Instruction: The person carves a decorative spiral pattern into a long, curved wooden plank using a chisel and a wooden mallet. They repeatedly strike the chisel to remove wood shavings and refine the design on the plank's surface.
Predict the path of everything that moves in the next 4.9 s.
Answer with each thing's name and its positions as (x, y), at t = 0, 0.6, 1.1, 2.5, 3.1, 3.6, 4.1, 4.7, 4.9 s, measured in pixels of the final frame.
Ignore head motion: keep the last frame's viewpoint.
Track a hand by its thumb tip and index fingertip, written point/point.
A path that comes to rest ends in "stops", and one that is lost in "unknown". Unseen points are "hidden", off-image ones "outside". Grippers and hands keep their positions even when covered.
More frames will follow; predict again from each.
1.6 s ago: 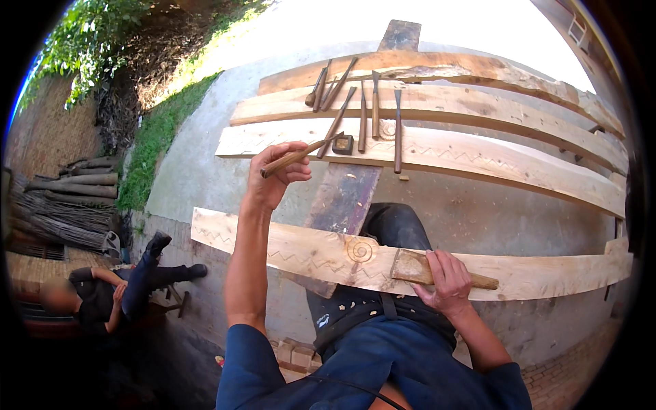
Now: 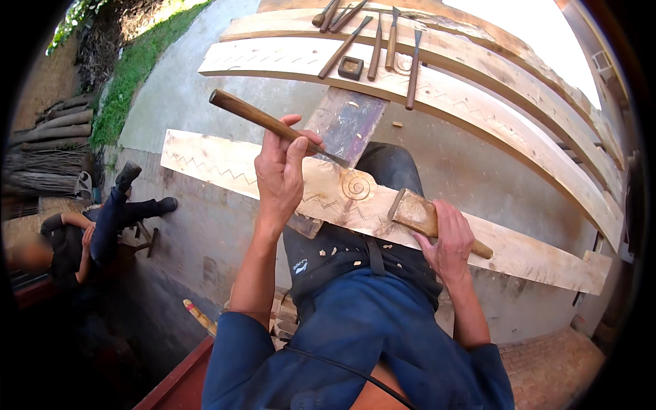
wooden mallet: (425, 218) (437, 231) (445, 224) (596, 268) (535, 230) (540, 242) (536, 239) (528, 286) (552, 323)
dark-handled chisel: (275, 125) (402, 269) (400, 258) (414, 200) (414, 216) (410, 255) (406, 249) (404, 235) (397, 222)
left hand: (302, 136)/(297, 117) (430, 261)/(391, 255) (430, 244)/(390, 244) (417, 173)/(393, 198) (421, 188)/(394, 209) (433, 233)/(400, 242) (428, 222)/(395, 236) (411, 200)/(385, 219) (401, 189)/(377, 211)
right hand: (420, 232)/(437, 199) (423, 245)/(438, 213) (433, 239)/(439, 224) unknown

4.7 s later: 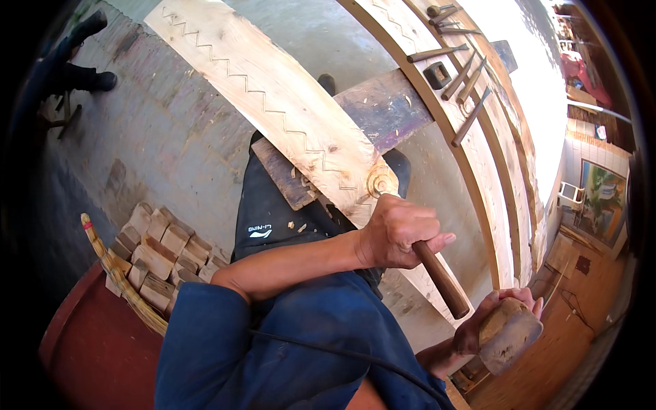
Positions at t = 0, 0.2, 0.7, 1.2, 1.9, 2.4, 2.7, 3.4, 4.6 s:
wooden mallet: (507, 333) (526, 358) (487, 285) (491, 279) (491, 272) (498, 276) (548, 327) (497, 293) (410, 236)
dark-handled chisel: (427, 261) (432, 248) (406, 228) (411, 284) (419, 265) (431, 255) (443, 240) (429, 243) (385, 53)
left hand: (446, 234)/(414, 238) (449, 224)/(413, 229) (442, 207)/(400, 212) (441, 287)/(414, 267) (449, 257)/(421, 249) (456, 242)/(427, 238) (461, 221)/(430, 224) (454, 219)/(424, 226) (439, 62)/(451, 65)
right hand: (502, 292)/(536, 295) (526, 314)/(565, 327) (500, 268)/(529, 259) (464, 270)/(484, 264) (464, 264)/(485, 256) (473, 265)/(493, 258) (535, 285)/(569, 279) (505, 279)/(533, 273) (397, 241)/(432, 225)

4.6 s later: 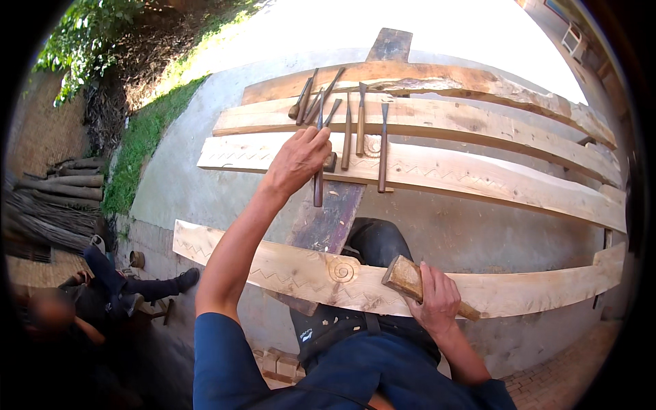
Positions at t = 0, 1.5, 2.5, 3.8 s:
wooden mallet: (415, 284) (414, 285) (415, 284) (442, 287)
dark-handled chisel: (319, 159) (322, 129) stops
brown-handled narrow chisel: (346, 135) (350, 137) (307, 127) (411, 264)
left hand: (316, 154)/(323, 146) (341, 136)/(351, 131) (317, 135)/(314, 128) (420, 272)/(403, 259)
right hand: (412, 292)/(425, 263) (410, 294)/(424, 266) (415, 294)/(426, 263) (428, 281)/(431, 275)

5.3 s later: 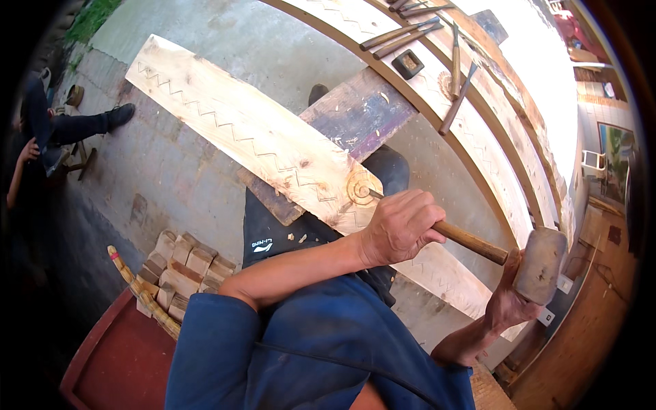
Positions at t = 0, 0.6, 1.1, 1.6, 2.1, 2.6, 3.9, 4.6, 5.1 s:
wooden mallet: (538, 266) (533, 261) (582, 278) (582, 273) (469, 231) (458, 225) (554, 207) (484, 214) (465, 206)
brown-handled narrow chisel: (443, 229) (447, 204) (449, 196) (439, 197) (409, 202) (310, 123) (385, 167) (300, 130) (310, 143)
left hand: (448, 241)/(438, 218) (449, 213)/(446, 191) (448, 205)/(440, 184) (440, 203)/(432, 186) (382, 196)/(389, 191) (350, 162)/(345, 156) (373, 183)/(375, 176) (344, 164)/(336, 162) (350, 173)/(344, 165)
right hand: (510, 253)/(542, 243) (504, 251)/(534, 245) (566, 247)/(606, 247) (550, 237)/(584, 229) (443, 240)/(460, 228) (434, 237)/(454, 219) (507, 206)/(540, 165) (456, 223)/(500, 195) (454, 216)/(499, 184)

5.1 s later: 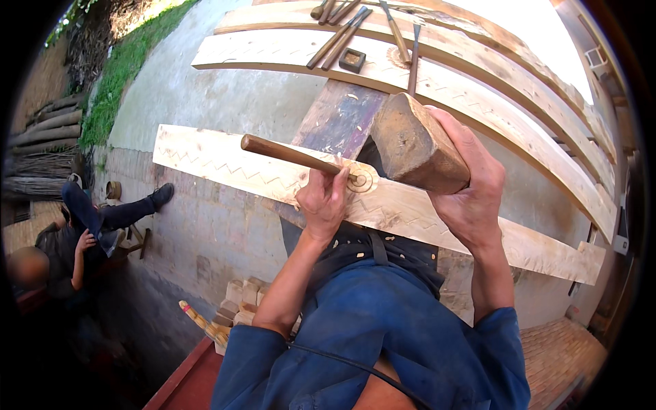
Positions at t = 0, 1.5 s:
wooden mallet: (418, 146) (473, 171)
brown-handled narrow chisel: (300, 159) (247, 155)
left hand: (343, 169)/(335, 164) (282, 156)/(282, 156)
right hand: (423, 161)/(431, 107) (461, 190)/(473, 166)

